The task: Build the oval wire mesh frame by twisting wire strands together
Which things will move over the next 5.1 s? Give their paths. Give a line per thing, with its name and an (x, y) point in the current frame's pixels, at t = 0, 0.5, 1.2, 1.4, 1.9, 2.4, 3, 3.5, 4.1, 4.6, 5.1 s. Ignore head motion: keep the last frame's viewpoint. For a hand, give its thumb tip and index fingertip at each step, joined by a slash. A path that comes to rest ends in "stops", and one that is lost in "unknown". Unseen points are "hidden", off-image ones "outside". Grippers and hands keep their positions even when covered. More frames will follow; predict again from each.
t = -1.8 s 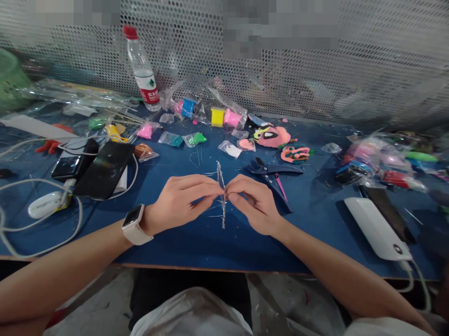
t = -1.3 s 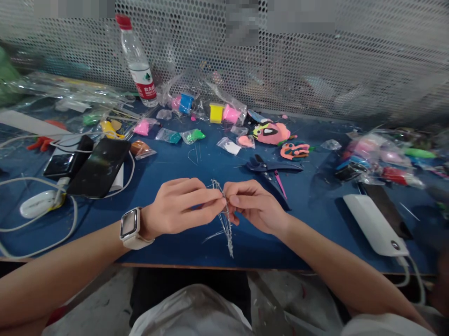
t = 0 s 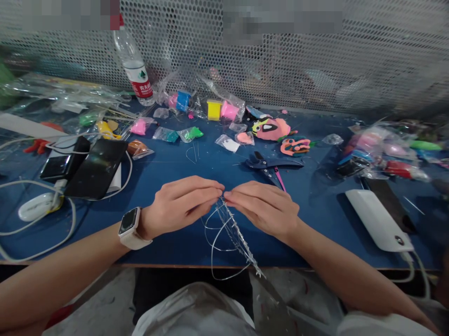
oval wire mesh frame: (234, 234) (237, 235) (239, 234) (244, 234) (238, 232) (238, 234) (233, 236) (232, 239) (234, 244) (242, 252) (225, 229)
left hand: (213, 196)/(221, 198) (213, 196)/(221, 197) (212, 197)/(219, 196) (211, 197)/(219, 197) (214, 196)/(219, 194) (214, 199)/(220, 193) (217, 201)/(220, 197) (212, 195)/(216, 202) (217, 205)/(217, 207) (217, 216)/(217, 213) (217, 194)/(221, 193)
right hand: (227, 204)/(220, 198) (228, 198)/(225, 199) (225, 195)/(224, 197) (226, 194)/(224, 197) (226, 192)/(226, 195) (228, 191)/(228, 196) (227, 192)/(226, 199) (224, 198)/(224, 202) (224, 198)/(225, 206) (218, 212)/(232, 215) (227, 193)/(224, 197)

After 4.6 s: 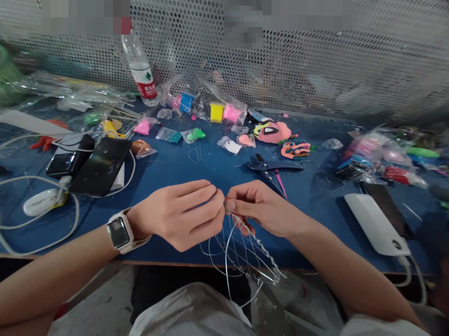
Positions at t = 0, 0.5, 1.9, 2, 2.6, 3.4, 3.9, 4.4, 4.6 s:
oval wire mesh frame: (243, 250) (227, 228) (229, 221) (228, 216) (225, 226) (229, 220) (236, 225) stops
left hand: (219, 215)/(219, 212) (219, 193)/(224, 193) (221, 191)/(228, 185) (221, 190)/(230, 178) (224, 195)/(220, 198) (227, 206)/(220, 212) (226, 217)/(223, 223) (226, 223)/(224, 226) (228, 224)/(224, 226)
right hand: (221, 210)/(234, 215) (229, 193)/(226, 197) (231, 188)/(229, 192) (233, 186)/(230, 188) (231, 189)/(225, 189) (230, 199)/(222, 202) (231, 205)/(220, 212) stops

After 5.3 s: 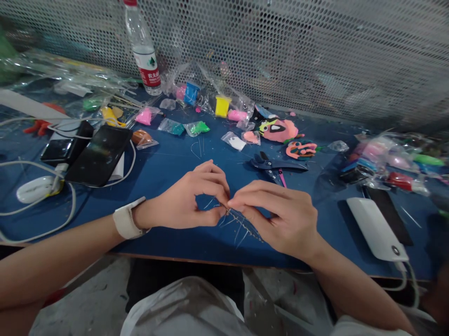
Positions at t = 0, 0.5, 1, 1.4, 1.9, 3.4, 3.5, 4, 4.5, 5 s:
oval wire mesh frame: (234, 217) (236, 217) (231, 214) (232, 218) (230, 214) (220, 186) stops
left hand: (226, 211)/(222, 214) (229, 213)/(222, 214) (225, 207)/(222, 212) (228, 210)/(225, 215) (226, 209)/(225, 213) (212, 168)/(213, 159) (213, 174)/(215, 161) (213, 190)/(221, 169) (216, 175)/(219, 160) (216, 198)/(222, 163)
right hand: (236, 201)/(226, 209) (237, 202)/(227, 209) (239, 201)/(229, 209) (239, 202)/(230, 209) (239, 202)/(229, 210) (235, 161)/(234, 156) (236, 163)/(234, 156) (222, 185)/(221, 167) (215, 202)/(218, 171) (216, 203)/(217, 166)

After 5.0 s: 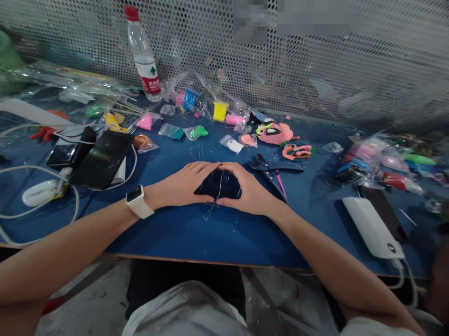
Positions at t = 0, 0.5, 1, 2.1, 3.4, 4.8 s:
left hand: (215, 200)/(221, 165) (217, 196)/(221, 167) (217, 191)/(221, 166) (190, 162)/(186, 165) (185, 166)/(182, 168) (193, 173)/(195, 176)
right hand: (215, 204)/(216, 168) (213, 207)/(217, 163) (214, 203)/(216, 164) (214, 201)/(214, 166) (231, 176)/(234, 152) (291, 166)/(292, 171)

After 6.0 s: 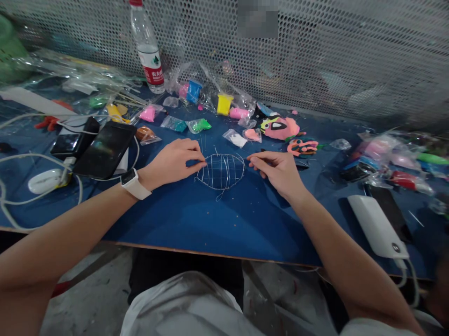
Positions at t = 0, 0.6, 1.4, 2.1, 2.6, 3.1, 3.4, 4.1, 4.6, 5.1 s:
oval wire mesh frame: (221, 172) (219, 176) (220, 176) (222, 172) (223, 169) (222, 169) (221, 168) (220, 167) (221, 170) (221, 162)
thin silver wire strand: (227, 161) (221, 163) (222, 163) (225, 158) (226, 156) (224, 156) (222, 155) (223, 155) (225, 153) (226, 152)
left hand: (206, 163)/(203, 164) (203, 164)/(204, 159) (204, 162)/(204, 167) (203, 157)/(206, 163) (205, 156)/(206, 161) (203, 153)/(204, 158) (203, 154)/(204, 158) (205, 153)/(205, 155) (207, 154)/(204, 160) (204, 145)/(204, 151)
right hand: (249, 158)/(245, 159) (240, 163)/(237, 166) (243, 167)/(238, 169) (244, 164)/(241, 168) (245, 162)/(245, 166) (243, 161)/(241, 164) (241, 160)/(239, 163) (241, 160)/(240, 163) (245, 158)/(240, 162) (247, 159)/(242, 161)

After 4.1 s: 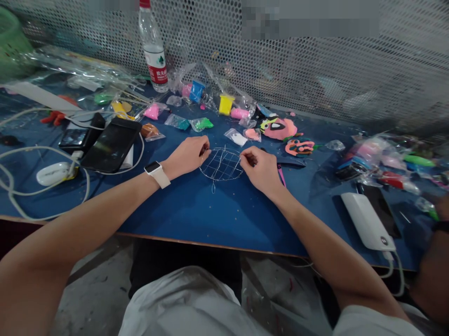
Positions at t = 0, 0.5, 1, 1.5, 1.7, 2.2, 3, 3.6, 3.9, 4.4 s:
oval wire mesh frame: (222, 164) (223, 166) (224, 158) (225, 158) (224, 157) (224, 157) (223, 157) (226, 158) (227, 157) (241, 150)
thin silver wire strand: (225, 152) (227, 150) (229, 149) (229, 148) (229, 147) (228, 148) (228, 149) (229, 151) (228, 151) (239, 145)
left hand: (208, 151)/(207, 152) (210, 151)/(207, 157) (208, 142)/(208, 148) (209, 143)/(209, 149) (209, 143)/(208, 149) (208, 144)/(208, 148) (207, 145)/(208, 148) (209, 146)/(208, 150) (210, 146)/(208, 151) (207, 141)/(213, 138)
right hand: (242, 157)/(241, 160) (247, 155)/(242, 159) (249, 156)/(244, 158) (250, 153)/(247, 155) (250, 153)/(248, 155) (251, 154)/(247, 156) (249, 155)/(249, 158) (251, 154)/(256, 150) (251, 156)/(257, 152) (265, 148)/(261, 149)

